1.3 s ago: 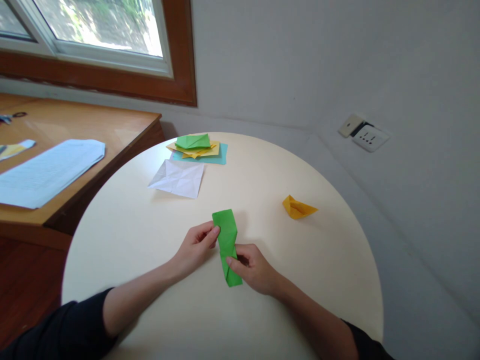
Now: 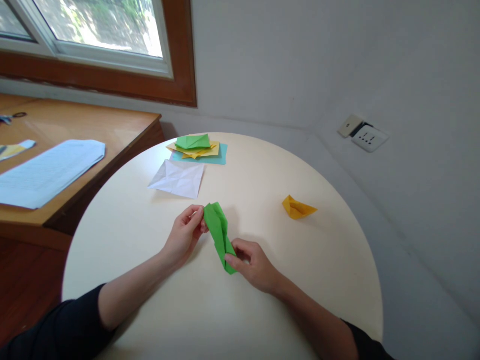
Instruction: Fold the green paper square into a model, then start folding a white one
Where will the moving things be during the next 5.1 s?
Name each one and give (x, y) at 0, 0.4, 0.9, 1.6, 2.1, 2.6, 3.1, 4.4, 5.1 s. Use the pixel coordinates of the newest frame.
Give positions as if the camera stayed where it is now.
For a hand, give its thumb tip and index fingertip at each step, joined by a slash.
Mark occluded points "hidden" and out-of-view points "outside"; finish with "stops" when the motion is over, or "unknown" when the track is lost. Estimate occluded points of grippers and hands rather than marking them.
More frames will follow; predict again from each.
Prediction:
green paper airplane: (221, 237) (225, 218) (223, 221) (223, 222) (224, 221) (223, 220) (223, 220) (226, 223) (227, 224)
left hand: (206, 209)/(205, 218) (201, 206)/(205, 214) (206, 210)/(208, 216) (217, 224)/(213, 208) (217, 230)/(215, 209) (217, 230)/(214, 208) (218, 228)/(213, 208) (220, 225)/(215, 223) (220, 226)/(219, 224)
right hand: (225, 257)/(236, 263) (243, 235)/(241, 235) (249, 230)/(245, 228) (248, 232)/(243, 229) (246, 233)/(240, 225) (244, 233)/(239, 225) (244, 233)/(239, 226) (247, 230)/(246, 223) (249, 227)/(249, 217)

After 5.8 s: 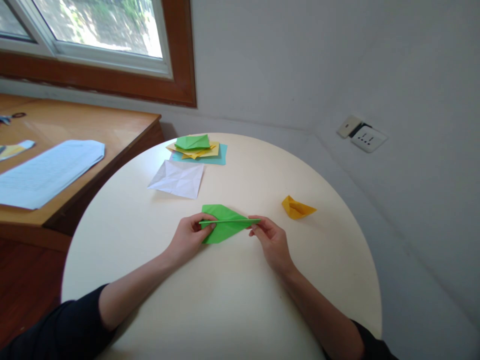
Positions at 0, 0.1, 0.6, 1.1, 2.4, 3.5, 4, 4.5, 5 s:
green paper airplane: (225, 223) (225, 223) (226, 223) (226, 222) (225, 225) (208, 221) (206, 219) (167, 174) (220, 163)
left hand: (219, 225)/(217, 224) (219, 225)/(217, 223) (220, 224)/(217, 223) (218, 223)/(217, 222) (214, 225)/(217, 223) (213, 218)/(215, 220) (213, 218)/(213, 219) (178, 185)/(173, 185) (211, 170)/(204, 175)
right hand: (251, 225)/(248, 219) (252, 224)/(248, 219) (252, 224)/(248, 218) (251, 224)/(248, 220) (249, 228)/(245, 223) (248, 227)/(248, 217) (248, 227)/(247, 218) (246, 229)/(243, 221) (239, 241)/(231, 241)

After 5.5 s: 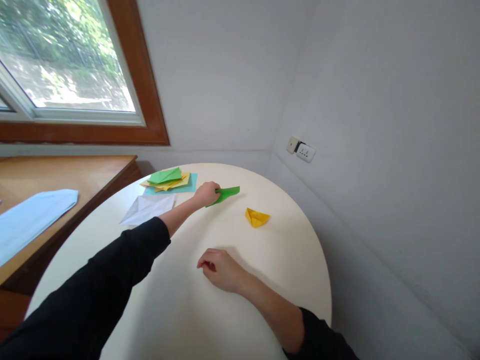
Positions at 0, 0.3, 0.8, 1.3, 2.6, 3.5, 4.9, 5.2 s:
green paper airplane: (223, 195) (235, 199) (240, 203) (240, 202) (234, 200) stops
creased white paper square: (149, 209) (149, 209) (149, 209) (149, 209) (152, 212) (190, 246) stops
left hand: (218, 194)/(219, 196) (231, 198)/(230, 198) (237, 202)/(236, 197) (235, 202)/(237, 200) (158, 218)/(157, 208) (187, 256)/(195, 249) (188, 259)/(192, 238) (190, 259)/(193, 234)
right hand: (207, 267)/(196, 273) (205, 268)/(196, 274) (204, 270)/(195, 274) (204, 269)/(196, 274) (210, 261)/(200, 265) (210, 252)/(205, 244) (212, 253)/(208, 240) (213, 249)/(209, 235)

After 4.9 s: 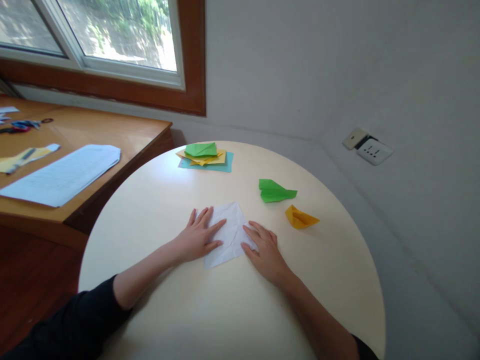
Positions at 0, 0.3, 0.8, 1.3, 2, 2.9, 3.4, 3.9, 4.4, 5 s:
creased white paper square: (227, 234) (228, 233) (232, 234) (238, 225) (234, 226) (235, 227) (235, 227) (236, 227) (241, 217) (245, 206)
left hand: (220, 242)/(225, 221) (222, 243)/(226, 217) (223, 242)/(227, 213) (224, 232)/(222, 204) (226, 232)/(226, 219) unknown
right hand: (245, 243)/(241, 228) (247, 239)/(243, 223) (253, 234)/(245, 225) (260, 229)/(255, 217) (254, 232)/(251, 220) (255, 233)/(249, 221) (256, 232)/(250, 221) (257, 231)/(251, 221) (258, 231)/(257, 215) (254, 234)/(260, 211)

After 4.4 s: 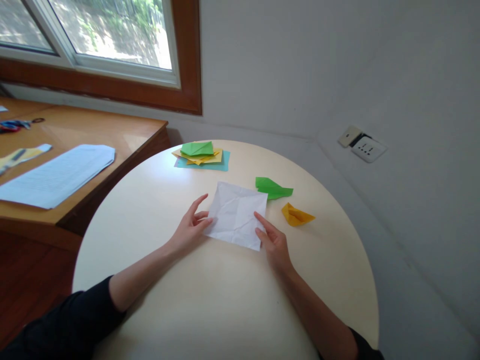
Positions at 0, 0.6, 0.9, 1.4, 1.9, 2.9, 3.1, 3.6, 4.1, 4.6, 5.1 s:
creased white paper square: (237, 215) (241, 204) (229, 208) (233, 213) (234, 221) (235, 225) (234, 226) (234, 227) (234, 229) (233, 233) (234, 238)
left hand: (215, 217)/(207, 195) (214, 224)/(226, 213) (218, 228)/(228, 213) (215, 217)/(216, 206) (223, 228)/(222, 215) (221, 231)/(222, 221) (222, 231)/(221, 222) (221, 228)/(221, 223) (222, 225)/(219, 223) (224, 227)/(221, 218) (227, 232)/(223, 214)
right hand: (255, 229)/(254, 213) (250, 232)/(256, 209) (239, 243)/(243, 214) (249, 233)/(244, 217) (250, 231)/(247, 221) (245, 235)/(243, 221) (246, 235)/(244, 222) (245, 233)/(244, 222) (248, 232)/(244, 227) (244, 234)/(242, 227) (243, 234)/(241, 223)

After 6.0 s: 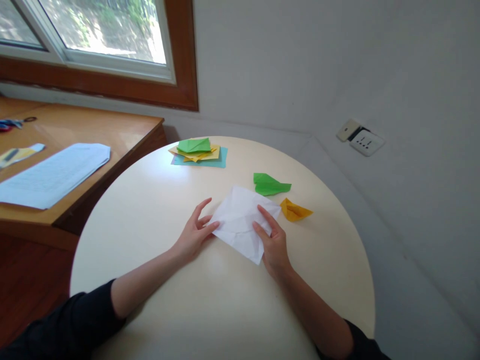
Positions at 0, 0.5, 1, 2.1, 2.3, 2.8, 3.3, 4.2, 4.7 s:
creased white paper square: (244, 222) (251, 211) (242, 212) (230, 224) stops
left hand: (220, 220)/(211, 199) (215, 220)/(212, 202) (214, 219)/(226, 217) (224, 234)/(221, 222) (224, 235)/(222, 223) (221, 234)/(223, 224) (219, 235)/(225, 224) (216, 237)/(228, 230) (215, 237)/(228, 227)
right hand: (252, 222)/(256, 206) (256, 225)/(264, 203) (256, 233)/(258, 202) (242, 229)/(254, 206) (243, 228)/(255, 204) (242, 231)/(242, 214) (240, 231)/(237, 217) (242, 233)/(237, 215) (242, 232)/(233, 218)

